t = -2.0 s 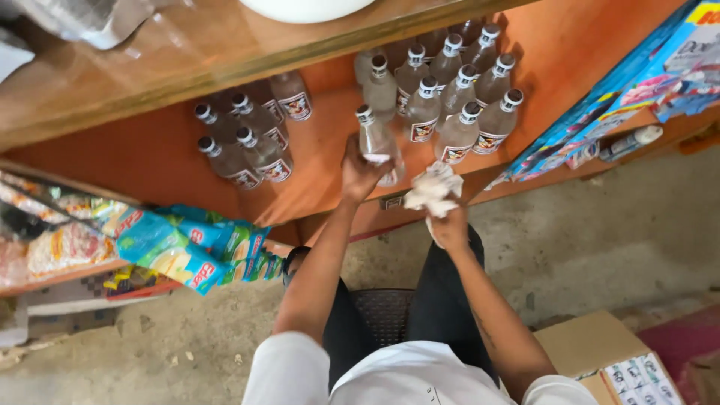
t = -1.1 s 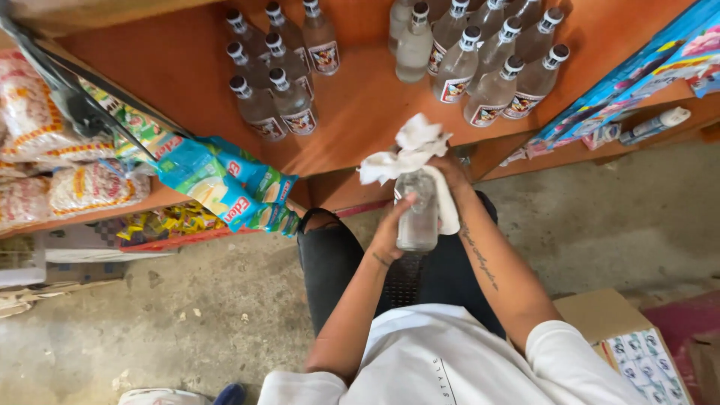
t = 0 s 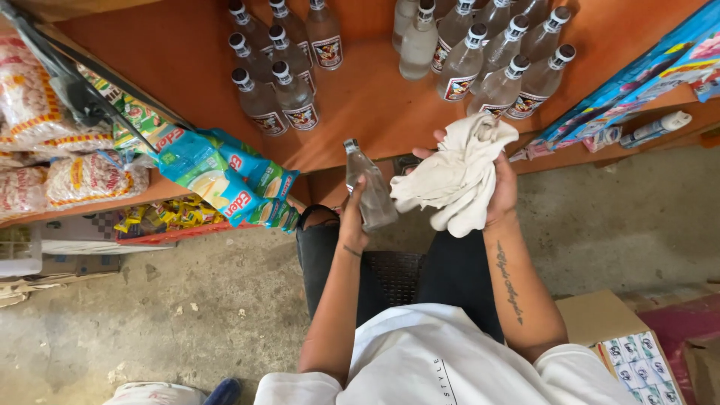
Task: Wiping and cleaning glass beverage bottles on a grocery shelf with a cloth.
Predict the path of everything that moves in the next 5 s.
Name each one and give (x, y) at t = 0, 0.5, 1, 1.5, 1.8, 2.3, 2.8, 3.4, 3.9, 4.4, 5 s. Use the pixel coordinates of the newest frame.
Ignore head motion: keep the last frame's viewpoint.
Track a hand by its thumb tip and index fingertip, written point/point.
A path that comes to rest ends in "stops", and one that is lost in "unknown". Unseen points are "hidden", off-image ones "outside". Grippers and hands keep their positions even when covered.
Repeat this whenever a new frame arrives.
white cloth: (459, 174) (394, 199) (411, 146) (394, 201) (401, 229) (432, 191) (402, 208) (377, 198) (436, 153) (457, 183) (447, 174)
clear glass bottle with red label: (369, 189) (393, 171) (409, 199) (390, 173) (393, 171) (404, 172) (382, 168) (365, 173) (407, 214) stops
left hand: (362, 181)/(367, 178) (381, 185)/(385, 169) (385, 181)/(421, 186) (369, 177)/(397, 171) (371, 163)/(408, 163) (402, 171)/(428, 170) (370, 186)/(384, 178) (348, 170)/(384, 161) (396, 212)/(413, 202) (430, 231)/(400, 189) (424, 241)/(395, 188)
right hand: (501, 143)/(443, 128) (388, 207)/(383, 173) (403, 149)/(406, 131) (391, 218)/(384, 192) (387, 238)/(388, 223) (419, 209)/(428, 183) (404, 226)/(406, 185) (383, 212)/(388, 181) (426, 157)/(424, 145) (476, 192)/(452, 157) (479, 146)/(441, 131)

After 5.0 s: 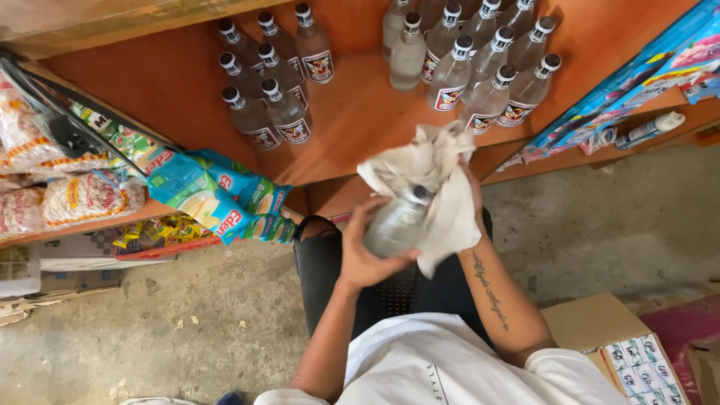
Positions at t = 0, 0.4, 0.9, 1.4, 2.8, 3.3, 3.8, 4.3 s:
white cloth: (439, 186) (431, 212) (410, 202) (400, 189) (392, 206) (422, 211) (359, 237) (396, 200)
clear glass bottle with red label: (397, 224) (373, 206) (395, 212) (395, 215) (395, 179) (397, 208) (347, 183) (371, 200)
left hand: (416, 254)/(387, 201) (350, 197)/(376, 191) (379, 197)/(400, 196) (379, 195)/(389, 194) (397, 193)/(399, 179) (369, 188)/(412, 184) (319, 185)/(363, 174) (370, 202)/(371, 190)
right hand: (469, 157)/(431, 142) (447, 221)/(422, 180) (407, 191)/(404, 196) (391, 178)/(387, 171) (383, 227)/(402, 160) (393, 181)/(396, 162) (344, 265)/(355, 215) (372, 187)/(361, 146)

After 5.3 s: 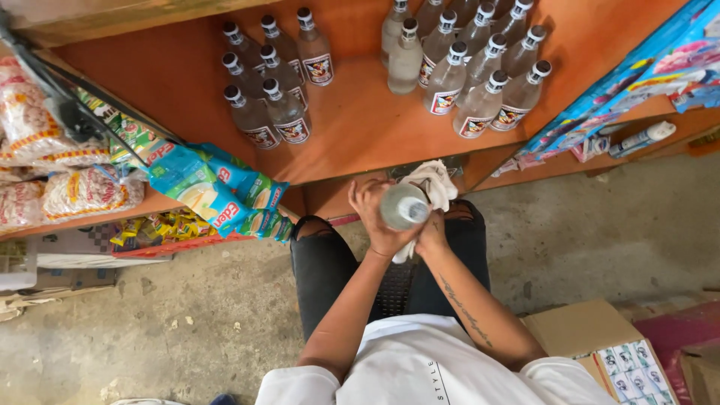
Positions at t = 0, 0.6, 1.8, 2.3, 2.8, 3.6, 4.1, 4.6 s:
white cloth: (433, 186) (383, 231) (426, 188) (410, 215) (423, 214) (427, 192) (423, 208) (431, 215)
clear glass bottle with red label: (404, 208) (366, 182) (392, 190) (382, 180) (382, 158) (342, 93) (332, 76) (320, 72)
left hand: (427, 213)/(391, 188) (342, 187)/(377, 175) (393, 202)/(403, 182) (379, 189)/(393, 182) (412, 175)/(365, 159) (360, 96)/(320, 86) (351, 92)/(319, 89) (339, 84)/(307, 90)
right hand: (422, 193)/(412, 185) (376, 247)/(379, 191) (415, 192)/(400, 172) (382, 226)/(389, 206) (433, 156)/(411, 154) (443, 163)/(421, 162) (432, 184)/(415, 186) (441, 189)/(425, 192)

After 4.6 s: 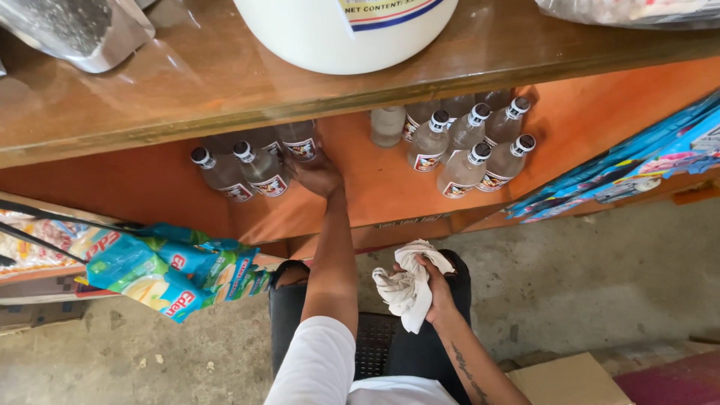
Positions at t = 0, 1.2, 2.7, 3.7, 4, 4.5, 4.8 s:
white cloth: (408, 283) (363, 304) (351, 297) (337, 321) (349, 303) (379, 282) (347, 283)
clear glass bottle with red label: (296, 135) (283, 149) stops
clear glass bottle with red label: (387, 124) (376, 254) (354, 332) (345, 291) (348, 335) (367, 330) (354, 305)
left hand: (317, 142)/(283, 148) (350, 255)/(384, 250) (348, 314)/(345, 291) (331, 286)/(337, 275) (330, 298)/(341, 286) (346, 292)/(375, 286) (342, 286)/(349, 268)
right hand: (420, 258)/(404, 257) (351, 314)/(348, 280) (359, 296)/(363, 261) (332, 314)/(320, 287) (348, 296)/(337, 277) (369, 286)/(375, 246) (343, 280)/(330, 246)

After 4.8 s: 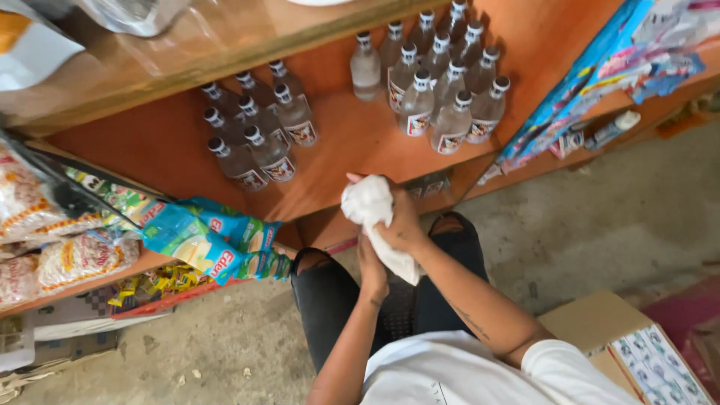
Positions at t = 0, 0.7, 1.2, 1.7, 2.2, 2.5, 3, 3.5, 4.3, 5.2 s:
white cloth: (372, 214) (382, 222) (385, 192) (354, 241) (398, 213) (395, 202) (369, 224) (381, 255) (379, 232) (394, 238)
clear glass bottle with red label: (380, 247) (392, 253) (383, 218) (351, 205) (354, 223) (340, 226) (348, 209) (366, 204) (366, 222) (350, 206)
left hand: (367, 234)/(369, 223) (358, 232)/(402, 225) (364, 212)/(377, 200) (324, 209)/(359, 201) (339, 215)/(361, 207) (328, 216)/(349, 209) (334, 201)/(364, 189) (340, 208)/(367, 198) (364, 222)/(360, 215) (343, 206)/(336, 203)
right hand: (369, 212)/(352, 184) (363, 211)/(374, 142) (375, 189)/(382, 156) (368, 261)/(351, 226) (401, 182)/(405, 177) (411, 170)/(413, 175) (378, 200)/(387, 161) (362, 191)/(368, 164) (341, 196)/(345, 180) (373, 221)/(375, 203)

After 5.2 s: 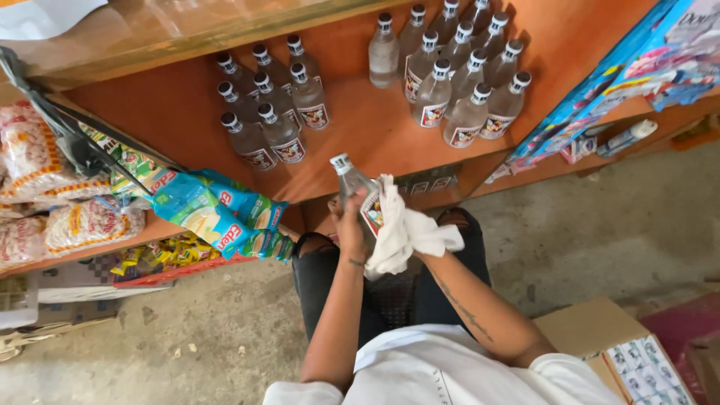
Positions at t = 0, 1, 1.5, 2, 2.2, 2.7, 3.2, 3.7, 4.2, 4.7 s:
white cloth: (402, 233) (435, 212) (423, 202) (428, 210) (436, 210) (451, 208) (469, 196) (497, 195) (433, 167) (429, 191)
clear glass bottle with red label: (360, 197) (376, 183) (353, 162) (327, 124) (326, 119) (324, 116) (319, 126) stops
clear glass bottle with red label: (382, 54) (382, 54) (382, 54) (382, 54) (382, 54) (382, 54) (382, 54) (389, 94) (397, 136) (400, 195)
left hand: (354, 196)/(346, 193) (393, 179)/(388, 172) (359, 150)/(354, 147) (350, 122)/(310, 105) (346, 117)/(306, 100) (344, 123)/(305, 99) (391, 85)/(383, 95) (408, 50)/(396, 43) (405, 165)/(393, 149) (396, 198)/(383, 180)
right hand: (382, 214)/(385, 196) (434, 165)/(423, 173) (442, 144)/(430, 152) (499, 144)/(486, 149) (514, 147)/(501, 153) (475, 152)/(464, 155) (484, 167)/(474, 167) (527, 174)/(501, 172) (428, 185)/(427, 151) (407, 187)/(408, 170)

